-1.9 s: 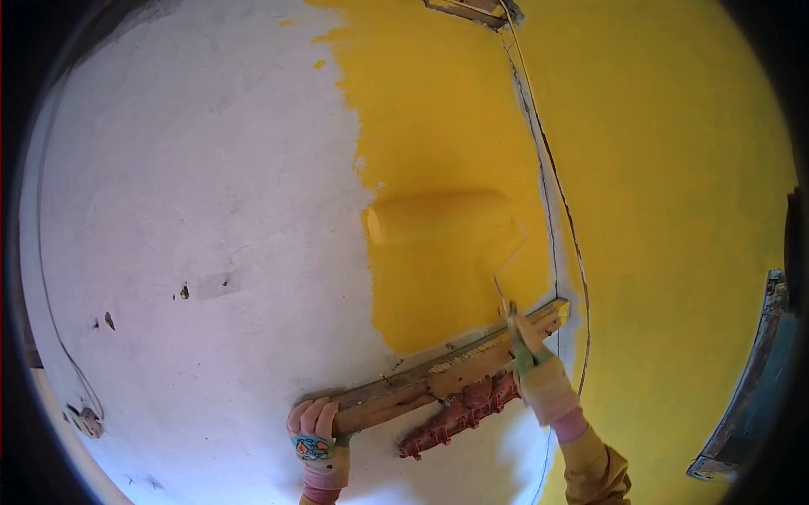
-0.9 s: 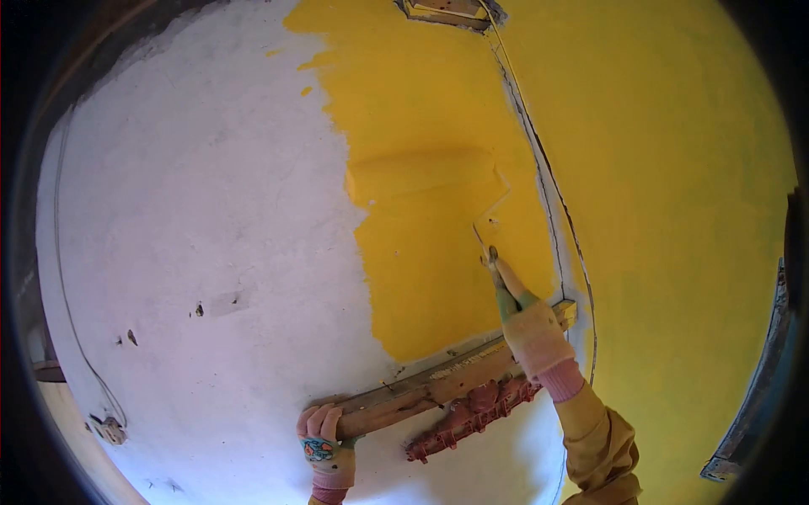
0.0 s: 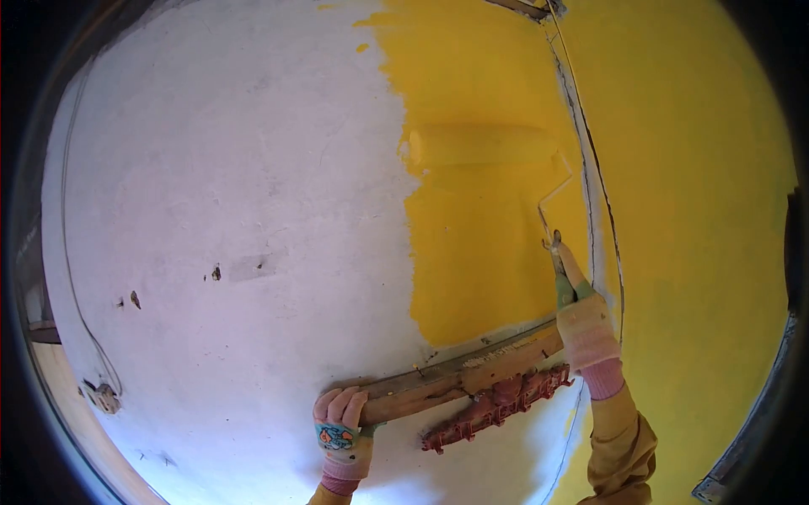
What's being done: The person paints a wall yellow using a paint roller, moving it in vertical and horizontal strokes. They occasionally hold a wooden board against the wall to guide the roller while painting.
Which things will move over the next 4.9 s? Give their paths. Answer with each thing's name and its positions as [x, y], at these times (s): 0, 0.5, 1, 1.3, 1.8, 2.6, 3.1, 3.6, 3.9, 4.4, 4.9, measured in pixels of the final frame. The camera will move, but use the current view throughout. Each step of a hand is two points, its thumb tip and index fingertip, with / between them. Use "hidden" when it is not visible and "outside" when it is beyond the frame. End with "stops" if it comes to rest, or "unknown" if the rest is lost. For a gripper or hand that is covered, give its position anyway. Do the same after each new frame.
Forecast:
yellow paint roller: [483, 145] [491, 163] [480, 135] [491, 249] [493, 331] [415, 19] [415, 47] [397, 7] outside [377, 20] [371, 25]
right hand: [572, 308]/[568, 273] [572, 323]/[576, 287] [570, 299]/[554, 264] [553, 386]/[555, 358] [538, 447]/[541, 423] [496, 113]/[481, 83] [514, 163]/[501, 135] [476, 68]/[470, 50] [455, 49]/[451, 35] [458, 88]/[460, 77] [456, 96]/[459, 79]

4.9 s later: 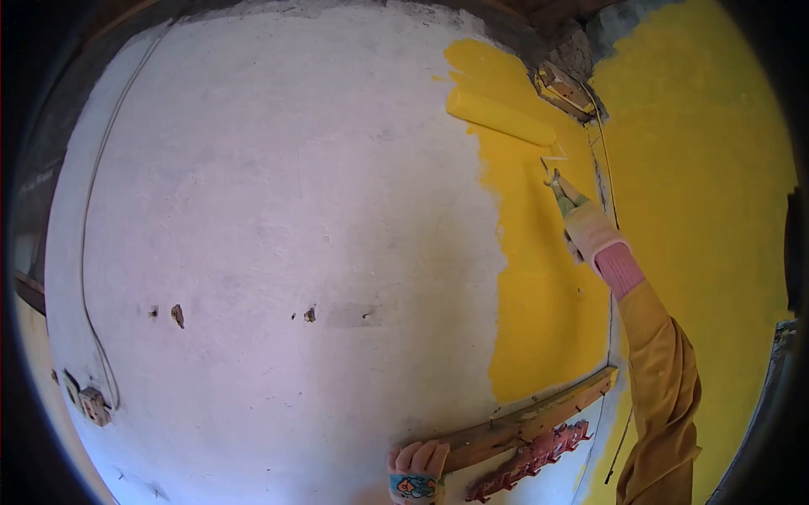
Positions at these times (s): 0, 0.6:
yellow paint roller: [502, 119] [492, 55]
right hand: [561, 198]/[557, 182] [531, 101]/[525, 96]

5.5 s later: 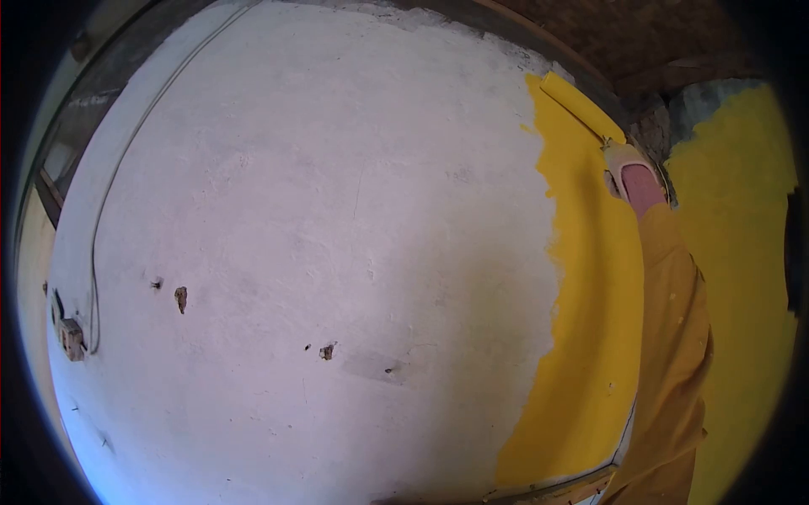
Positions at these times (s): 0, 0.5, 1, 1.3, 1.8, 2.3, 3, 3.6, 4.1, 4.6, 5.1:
yellow paint roller: hidden hidden [590, 112] [617, 126] hidden hidden [624, 121] [587, 133] [580, 119] [574, 108] [543, 363]

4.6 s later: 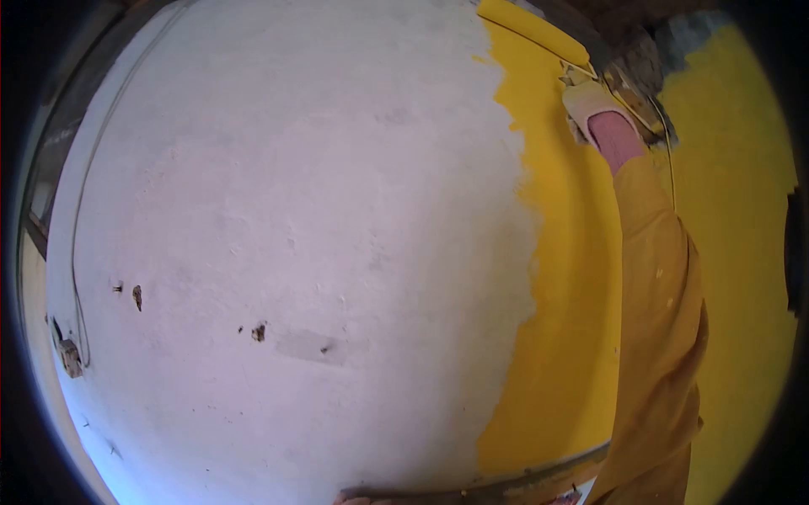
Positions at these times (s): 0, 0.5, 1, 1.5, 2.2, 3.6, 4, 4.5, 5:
yellow paint roller: [535, 30] [522, 333] [543, 196] [467, 441] [457, 446] [388, 397] [403, 412] [461, 362] [405, 363]
right hand: [567, 110]/[563, 96] [529, 495]/[551, 465] [562, 406]/[565, 394] outside outside outside outside outside outside

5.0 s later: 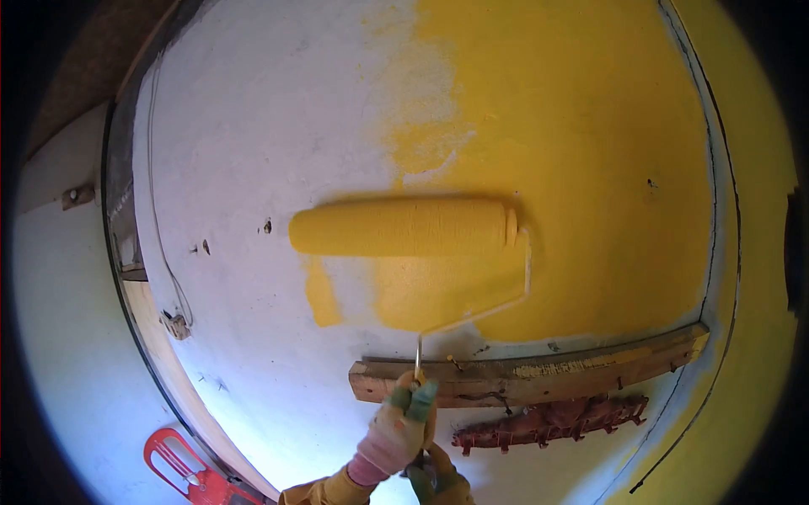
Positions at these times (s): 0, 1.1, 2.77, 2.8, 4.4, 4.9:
yellow paint roller: [404, 227] [626, 211] [519, 135] [517, 144] [511, 189] [533, 260]
left hand: [431, 399]/[427, 391] [628, 387]/[612, 402] [584, 321]/[568, 352] [582, 324]/[567, 357] [560, 382]/[558, 398] [554, 425]/[550, 435]
right hand: [413, 463]/[416, 444] [565, 429]/[566, 433] [519, 414]/[527, 412] [515, 413]/[521, 414] [504, 454]/[513, 437] [508, 427]/[517, 416]

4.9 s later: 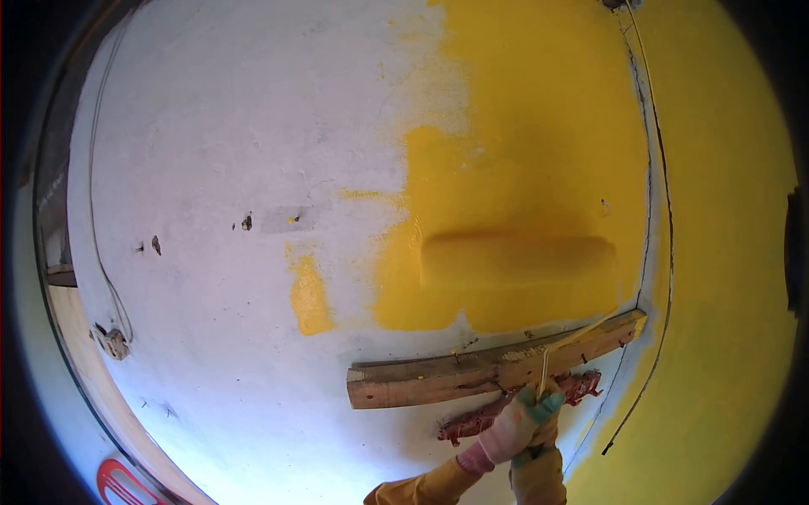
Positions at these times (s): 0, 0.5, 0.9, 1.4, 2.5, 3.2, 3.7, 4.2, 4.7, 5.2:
yellow paint roller: [518, 261] [534, 244] [536, 251] [537, 209] [530, 122] [494, 48] [502, 93] [533, 85] [543, 101] [550, 172]
left hand: [563, 387]/[557, 398] [574, 377]/[565, 389] [585, 376]/[579, 385] [588, 338]/[579, 367] [612, 252]/[622, 242] [614, 172]/[612, 168] [616, 211]/[628, 208] [632, 198]/[650, 200] [631, 214]/[635, 213] [639, 264]/[645, 261]
right hand: [507, 406]/[511, 396] [526, 428]/[525, 423] [546, 403]/[544, 399] [562, 378]/[558, 383] [614, 289]/[608, 308] [617, 178]/[619, 211] [618, 241]/[616, 275] [631, 266]/[625, 281] [633, 253]/[625, 275] [641, 322]/[633, 347]

